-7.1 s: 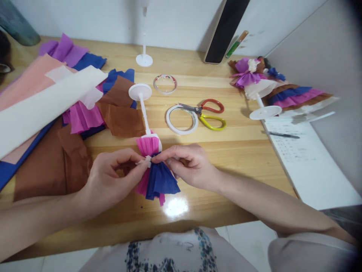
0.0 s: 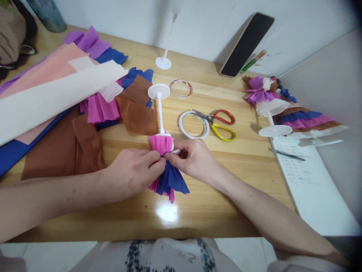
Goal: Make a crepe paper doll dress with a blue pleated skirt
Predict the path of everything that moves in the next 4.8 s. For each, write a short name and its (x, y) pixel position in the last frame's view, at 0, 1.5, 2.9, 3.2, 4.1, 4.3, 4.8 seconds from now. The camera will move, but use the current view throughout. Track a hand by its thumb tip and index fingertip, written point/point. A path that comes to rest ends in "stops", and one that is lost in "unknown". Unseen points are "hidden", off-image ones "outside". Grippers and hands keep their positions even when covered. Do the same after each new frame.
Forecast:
white mini mannequin with pink, peach and blue paper dress: (164, 157) (164, 159) hidden (227, 71) (172, 127) (173, 127) (175, 133)
left hand: (158, 166)/(159, 169) (159, 167)/(164, 169) (208, 124)/(200, 103) unknown
right hand: (165, 155)/(179, 163) (179, 162)/(164, 165) unknown

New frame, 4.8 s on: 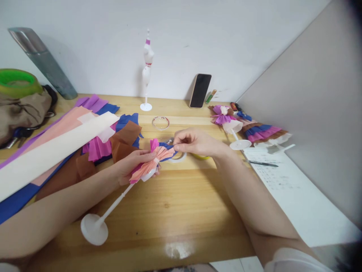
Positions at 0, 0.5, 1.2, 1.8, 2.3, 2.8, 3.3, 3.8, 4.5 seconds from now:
white mini mannequin with pink, peach and blue paper dress: (155, 160) (155, 160) (158, 145) (161, 158) (167, 168) (160, 152) (163, 153) (159, 151) (162, 157)
left hand: (158, 152)/(163, 155) (160, 153)/(162, 155) (164, 164)/(156, 143) (163, 179)/(164, 166) (166, 194)/(169, 172) (157, 173)/(163, 158) (162, 173)/(165, 159) (157, 173)/(161, 158) (157, 183)/(153, 173)
right hand: (173, 150)/(177, 150) (174, 147)/(179, 150) (178, 147)/(202, 152) (196, 120)/(183, 145) (182, 138)/(178, 145) (181, 137)/(187, 143) (190, 129)/(179, 134) (175, 143)/(181, 147) (185, 146)/(176, 137)

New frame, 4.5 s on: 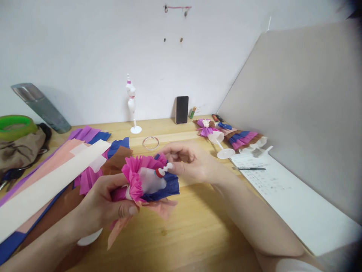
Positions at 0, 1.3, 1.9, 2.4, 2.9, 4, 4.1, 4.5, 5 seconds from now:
white mini mannequin with pink, peach and blue paper dress: (145, 184) (145, 181) (143, 177) (137, 176) (135, 170) (126, 186) (127, 185) (130, 182) (137, 182)
left hand: (141, 211)/(140, 201) (145, 202)/(147, 188) (141, 196)/(145, 182) (136, 203)/(130, 194) (135, 195)/(135, 187) (121, 178)/(138, 187) (122, 173)/(138, 188) (127, 169)/(142, 188) (133, 177)/(144, 181)
right hand: (161, 172)/(156, 162) (159, 169)/(167, 172) (165, 156)/(160, 153) (167, 158)/(157, 157) (163, 167)/(167, 174) (146, 179)/(153, 183) (146, 179)/(148, 183) (142, 178)/(143, 183) (144, 176)/(150, 180)

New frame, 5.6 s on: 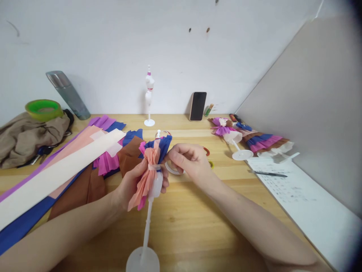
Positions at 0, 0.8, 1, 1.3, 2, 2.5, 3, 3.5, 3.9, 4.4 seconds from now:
white mini mannequin with pink, peach and blue paper dress: (153, 166) (148, 150) (151, 162) (148, 148) (154, 148) (158, 156) (161, 156) (155, 155) (154, 157) (157, 166)
left hand: (151, 158)/(163, 168) (152, 171)/(157, 164) unknown
right hand: (166, 154)/(173, 165) (169, 154)/(167, 156) (175, 158)/(165, 163) (165, 170)/(160, 169) (164, 174)/(163, 181) (194, 151)/(170, 154) unknown

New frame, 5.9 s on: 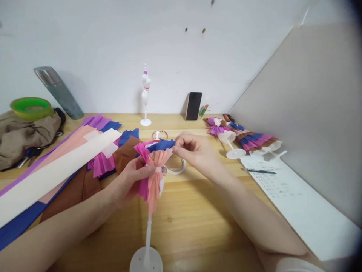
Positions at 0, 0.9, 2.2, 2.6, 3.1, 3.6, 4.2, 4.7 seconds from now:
white mini mannequin with pink, peach and blue paper dress: (156, 168) (156, 172) (154, 165) (154, 170) (151, 174) (151, 174) (148, 176) (149, 171)
small brown crepe paper piece: (126, 153) (126, 153) (126, 153) (126, 153) (127, 173) (129, 151) (127, 169) (122, 168)
left hand: (158, 164)/(162, 163) (161, 172)/(163, 165) (156, 162)/(157, 164) (158, 167)/(155, 171) (138, 160)/(136, 164) (121, 144)/(121, 147) (125, 159)/(129, 154) (152, 185)/(148, 186)
right hand: (172, 147)/(178, 153) (168, 155)/(180, 159) (173, 174)/(178, 172) (179, 169)/(182, 169) (174, 163)/(179, 165) (163, 158)/(161, 151) (158, 189)/(152, 184) (158, 181)/(161, 186)

